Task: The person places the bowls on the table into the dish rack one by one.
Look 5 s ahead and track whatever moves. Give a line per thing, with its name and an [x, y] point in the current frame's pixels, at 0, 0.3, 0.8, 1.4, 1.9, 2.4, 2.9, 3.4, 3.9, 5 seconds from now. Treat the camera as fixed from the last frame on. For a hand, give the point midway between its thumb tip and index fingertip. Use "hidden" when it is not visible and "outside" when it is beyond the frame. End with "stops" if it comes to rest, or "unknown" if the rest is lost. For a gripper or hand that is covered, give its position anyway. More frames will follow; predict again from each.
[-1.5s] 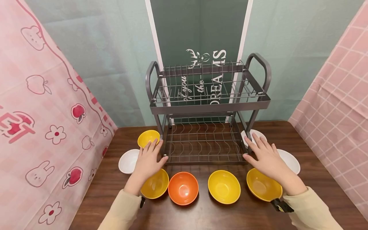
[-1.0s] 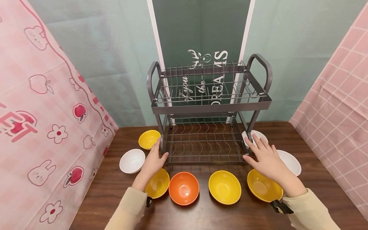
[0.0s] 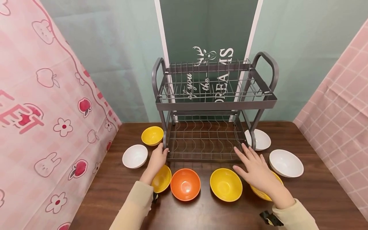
yellow bowl: [226, 185] [226, 185] [226, 185] [226, 185] [226, 185] [226, 182] [226, 182] [226, 182] [226, 183] [224, 173]
left hand: [170, 150] [170, 150] [170, 150] [170, 150] [170, 149] [170, 149] [170, 149] [170, 149] [169, 150] [183, 157]
right hand: [238, 158] [234, 166] [226, 182] [222, 196] [223, 201] [226, 202] [227, 203] [228, 201] [227, 202] [225, 192]

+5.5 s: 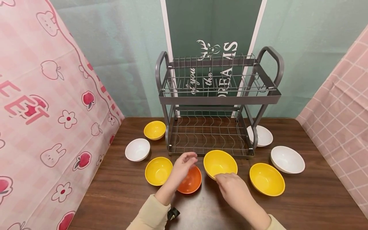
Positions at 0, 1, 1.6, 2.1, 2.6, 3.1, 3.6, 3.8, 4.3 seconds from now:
yellow bowl: [220, 165] [214, 165] [212, 164] [209, 159] [208, 157] [211, 157] stops
left hand: [199, 157] [204, 162] [202, 163] [201, 162] [201, 162] [206, 161] [209, 162] stops
right hand: [221, 184] [216, 185] [213, 184] [213, 172] [220, 165] stops

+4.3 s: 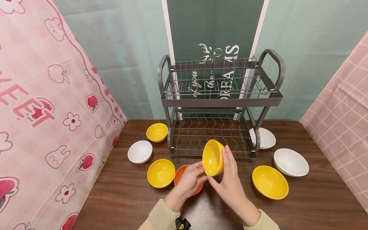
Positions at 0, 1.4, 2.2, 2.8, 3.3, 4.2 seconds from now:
yellow bowl: [214, 157] [208, 142] [207, 126] [202, 120] [199, 118] [194, 118]
left hand: [212, 165] [187, 148] [174, 132] stops
right hand: [220, 167] [212, 147] [210, 130] [205, 120] [202, 117] [197, 118]

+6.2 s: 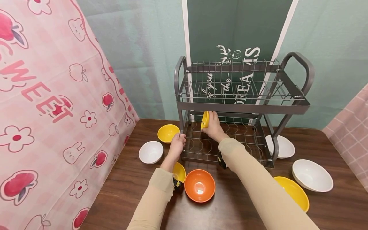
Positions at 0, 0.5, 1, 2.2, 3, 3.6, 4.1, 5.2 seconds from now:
right hand: [209, 120] [209, 120] [210, 122] [199, 169] [199, 192] [202, 198] [206, 206] [212, 202]

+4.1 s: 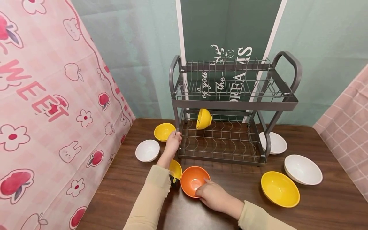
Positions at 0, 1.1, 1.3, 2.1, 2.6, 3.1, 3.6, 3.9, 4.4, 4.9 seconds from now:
orange bowl: [195, 182] [198, 178] [201, 176] [204, 172] [203, 171] [202, 170] [200, 166] [200, 161] [205, 159] [207, 158]
left hand: [184, 134] [183, 134] [184, 134] [183, 142] [193, 160] [193, 164] [192, 164] [192, 162] [197, 160] [202, 163]
right hand: [201, 201] [207, 197] [209, 196] [210, 193] [209, 193] [207, 191] [207, 181] [211, 170] [214, 164] [213, 163]

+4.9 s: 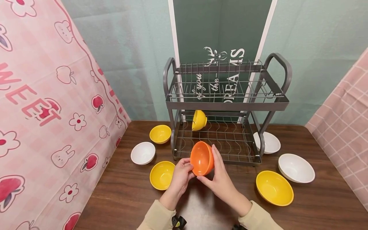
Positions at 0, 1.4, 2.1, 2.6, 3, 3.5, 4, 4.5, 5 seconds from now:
orange bowl: [202, 158] [209, 136] [213, 128] [211, 127] [209, 125] [208, 122] [207, 120] stops
left hand: [197, 164] [203, 153] stops
right hand: [208, 164] [212, 137] [217, 129] [214, 127] [212, 124] [211, 121] [208, 121] stops

